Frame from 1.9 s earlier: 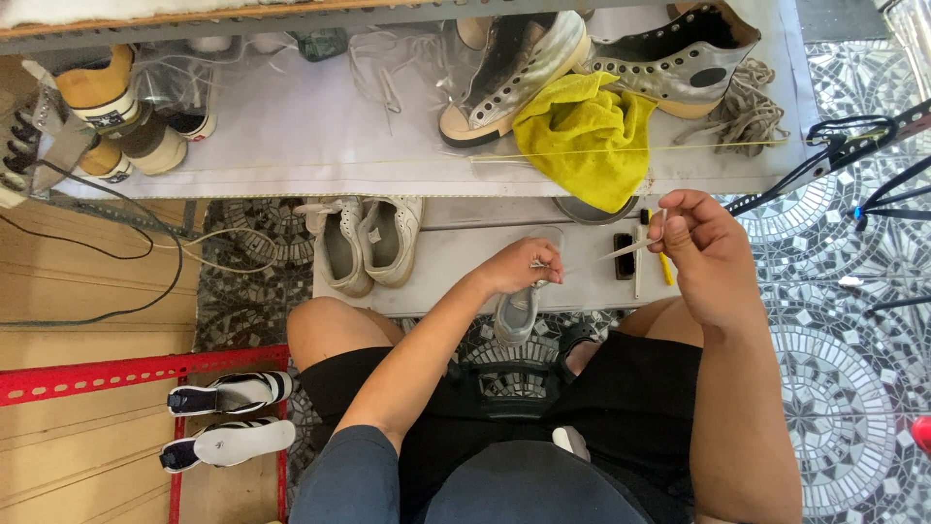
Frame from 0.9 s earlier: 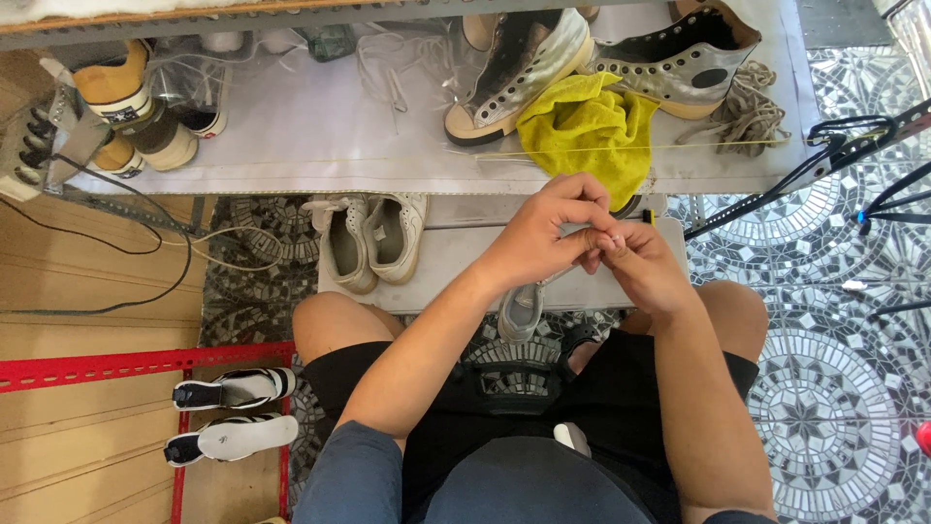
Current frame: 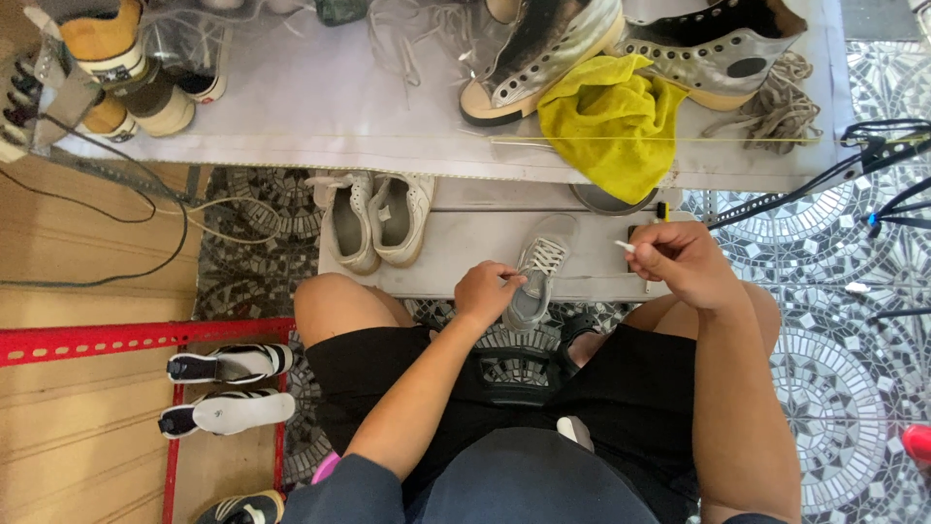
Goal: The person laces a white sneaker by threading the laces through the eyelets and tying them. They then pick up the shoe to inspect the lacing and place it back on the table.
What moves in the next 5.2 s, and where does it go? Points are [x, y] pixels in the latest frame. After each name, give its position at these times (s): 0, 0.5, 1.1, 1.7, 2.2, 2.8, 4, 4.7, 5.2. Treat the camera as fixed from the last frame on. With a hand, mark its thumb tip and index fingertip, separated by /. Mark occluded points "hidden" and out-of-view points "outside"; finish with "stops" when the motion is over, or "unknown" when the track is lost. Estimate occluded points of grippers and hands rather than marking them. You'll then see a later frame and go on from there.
white shoelace: [589, 266] [571, 263] [598, 268] [609, 276] [616, 272] [601, 271] [618, 277] [548, 263] [541, 259]
left hand: [523, 279]/[516, 276] [536, 279]/[523, 273] [532, 275]/[525, 275] [555, 278]/[558, 279] [572, 282]/[574, 281] [579, 268]/[574, 263] [626, 317]/[620, 282] [586, 336]/[577, 338] [533, 280]/[525, 273]
right hand: [636, 247]/[630, 261] [593, 250]/[592, 255] [674, 241]/[663, 253] [714, 276]/[704, 290] [719, 247]/[699, 263] [658, 239]/[653, 253] [663, 226]/[656, 241] [552, 268]/[553, 274] [545, 267]/[544, 269]

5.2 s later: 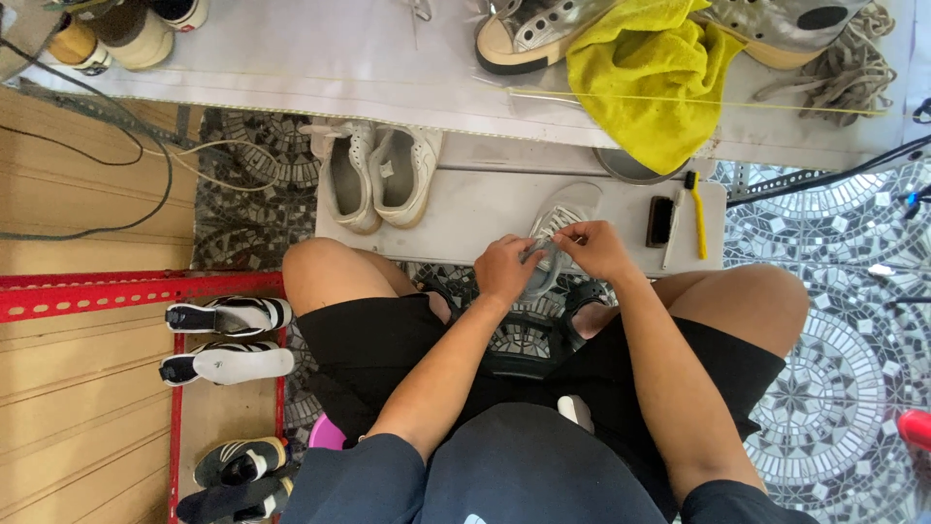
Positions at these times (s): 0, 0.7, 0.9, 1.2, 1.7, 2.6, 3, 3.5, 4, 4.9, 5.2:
white-grey sneaker: [556, 237] [555, 235] [555, 237] [554, 233] [546, 228] stops
white shoelace: [554, 227] [551, 224] [553, 222] [553, 221] [547, 219] [545, 220] [545, 217] [544, 216] stops
left hand: [544, 250]/[536, 241] [527, 242]/[524, 234] [527, 240]/[523, 236] [525, 242]/[526, 240] [535, 243]/[526, 236] [526, 239]/[523, 239] [527, 243]/[525, 242] [528, 239]/[526, 233] stops
right hand: [558, 236]/[557, 238] [543, 239]/[545, 238] [541, 237]/[543, 236] [539, 240]/[542, 240] [537, 241]/[540, 240] [532, 243]/[534, 243] [533, 241]/[535, 241] [536, 234]/[537, 233] [537, 234]/[537, 237] [539, 236]/[544, 239] [541, 236]/[548, 237]

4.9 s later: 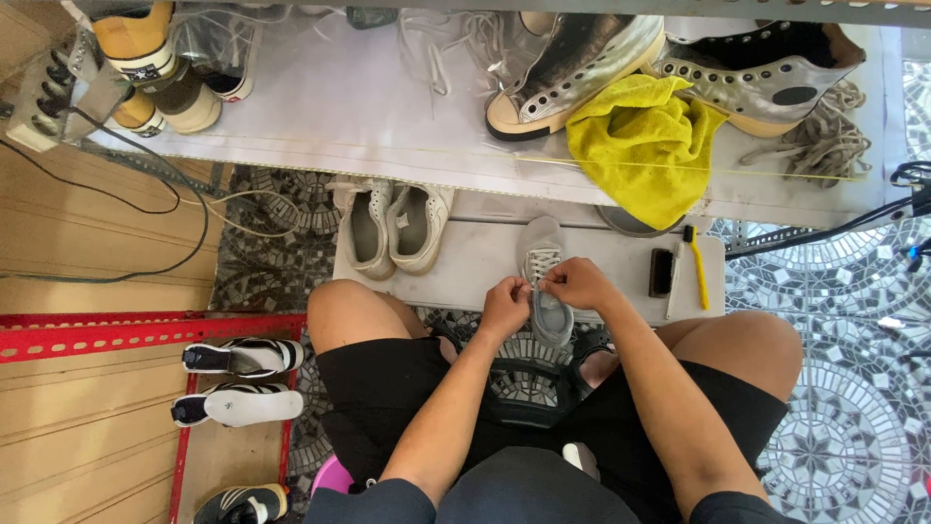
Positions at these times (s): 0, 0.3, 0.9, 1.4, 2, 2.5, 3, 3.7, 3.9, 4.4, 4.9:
white-grey sneaker: [545, 278] [545, 280] [538, 278] [537, 279] [535, 278] [524, 286] stops
white shoelace: [543, 266] [541, 268] [540, 269] [537, 271] [547, 269] [542, 271] [532, 277] [522, 285] stops
left hand: [526, 285]/[529, 290] [531, 283]/[536, 296] [531, 286]/[536, 306] [529, 292]/[538, 308] [536, 300]/[545, 311] [545, 311]/[556, 320] [550, 298]/[549, 302] [555, 306]/[558, 310] [549, 302]/[552, 315] [526, 320]/[500, 266] [528, 314]/[506, 272]
right hand: [542, 287]/[547, 289] [544, 286]/[551, 288] [563, 256]/[573, 267] [555, 236]/[555, 228] [567, 224]/[576, 234] [559, 227]/[567, 236] [542, 255]/[544, 255] [551, 298]/[562, 308] [542, 300]/[554, 305] [535, 307]/[550, 304] [542, 295]/[547, 300]

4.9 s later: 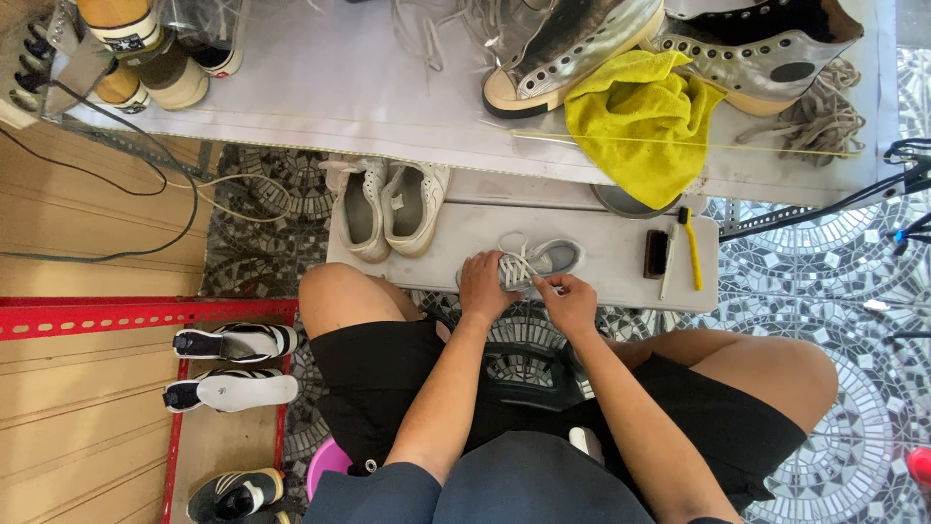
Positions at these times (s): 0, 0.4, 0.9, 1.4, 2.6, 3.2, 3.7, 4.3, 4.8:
white shoelace: [521, 268] [527, 272] [523, 275] [522, 269] [526, 269] [547, 282] [525, 272] [531, 274] [531, 267]
right hand: [537, 277]/[542, 282] [558, 295]/[567, 304] [538, 291]/[549, 289] [547, 275]/[551, 280] [546, 275]/[552, 280] [576, 316]/[585, 319] [539, 279]/[544, 282] [559, 299]/[561, 301] [539, 275]/[542, 277]

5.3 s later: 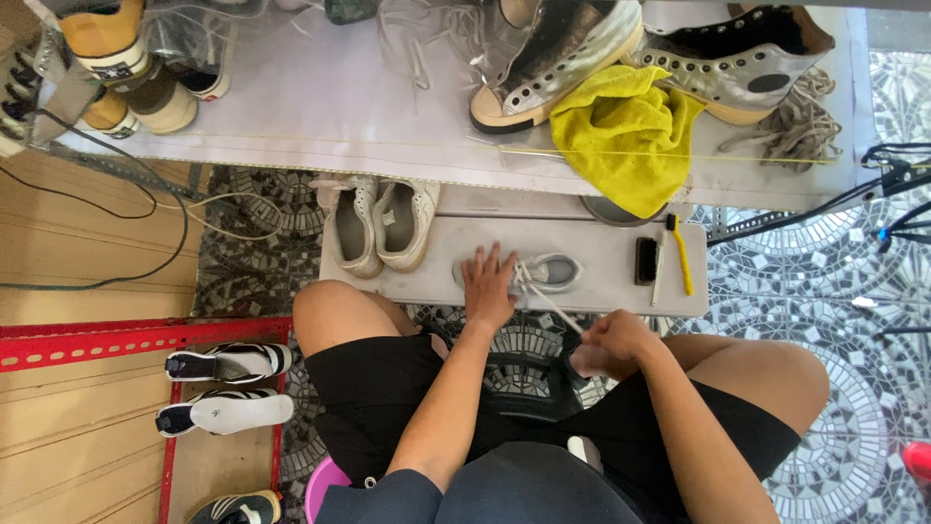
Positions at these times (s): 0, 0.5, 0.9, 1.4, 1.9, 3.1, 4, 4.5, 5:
white-grey sneaker: [527, 274] [503, 265] [528, 271] [537, 272] [537, 273] [536, 274] [537, 271] [534, 249] [537, 250]
white shoelace: [543, 298] [512, 271] [512, 271] [546, 272] [534, 284] [543, 282] [643, 367] [696, 388] [659, 329]
left hand: [515, 297]/[514, 251] [534, 298]/[487, 269] [534, 301]/[510, 269] [530, 294]/[516, 287] [475, 284]/[475, 297] [493, 282]/[489, 286] [503, 303]/[511, 311] [600, 328]/[621, 326] [578, 311]/[574, 321]
right hand: [582, 335]/[586, 341] [525, 276]/[532, 259] [542, 290]/[548, 296] [546, 288]/[555, 289] [547, 290]/[554, 289] [553, 286]/[557, 284] [548, 286]/[550, 283] [555, 289]/[557, 293] [544, 289]/[545, 278]

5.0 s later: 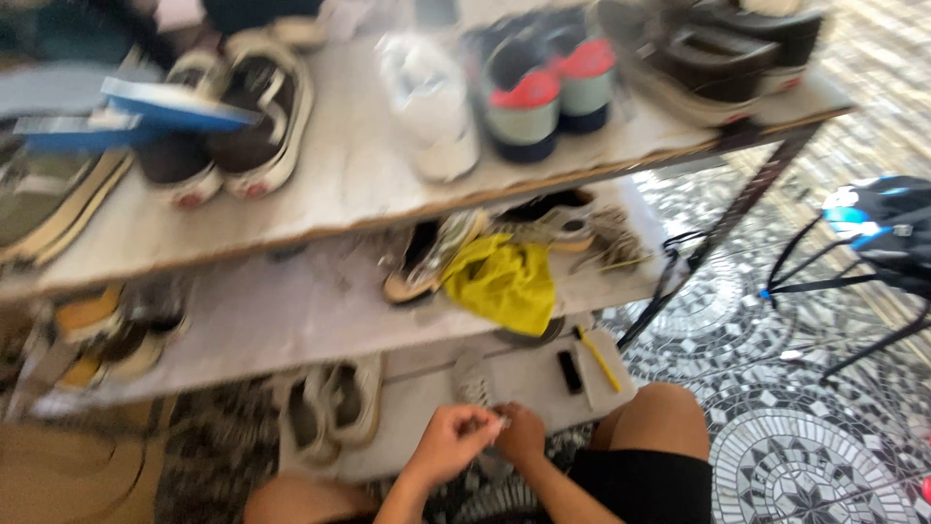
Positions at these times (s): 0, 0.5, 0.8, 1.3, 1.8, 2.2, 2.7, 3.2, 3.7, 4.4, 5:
white-grey sneaker: [476, 387] [479, 412] [475, 395] [477, 407] stops
left hand: [497, 423]/[497, 434] [457, 376]/[455, 373] [491, 408]/[494, 407] [484, 420]/[484, 419] stops

